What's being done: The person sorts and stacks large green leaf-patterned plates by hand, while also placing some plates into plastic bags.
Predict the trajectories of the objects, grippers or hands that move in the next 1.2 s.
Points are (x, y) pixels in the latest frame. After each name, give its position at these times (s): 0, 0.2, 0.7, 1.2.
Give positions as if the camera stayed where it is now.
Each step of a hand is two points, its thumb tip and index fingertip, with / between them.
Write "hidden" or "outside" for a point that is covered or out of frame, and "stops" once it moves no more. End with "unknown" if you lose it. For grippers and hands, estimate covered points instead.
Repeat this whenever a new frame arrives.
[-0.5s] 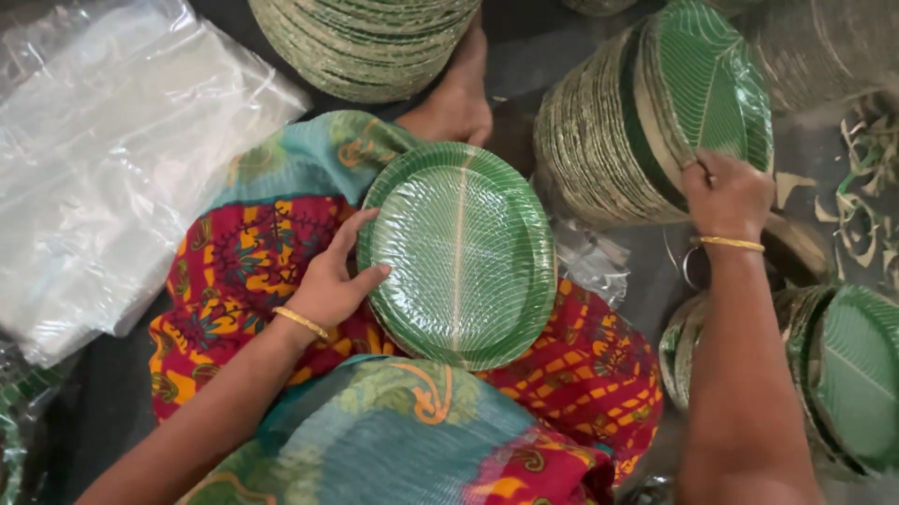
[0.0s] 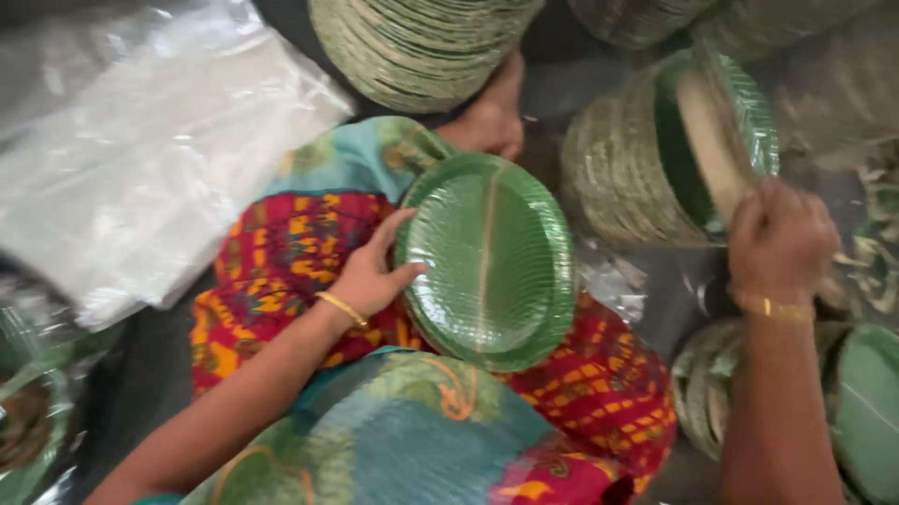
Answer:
stack of green leaf-patterned plates: (486, 261) (484, 262) (630, 338) (672, 448)
small bunch of green leaf-patterned plates: (730, 129) (588, 239) (643, 329) (682, 449)
left hand: (421, 267)/(413, 209) (423, 253)/(417, 206) (538, 276)/(557, 238) (613, 410)/(621, 382)
right hand: (745, 215)/(740, 230) (541, 333)/(535, 316) (560, 385)/(569, 328) (626, 415)/(666, 385)

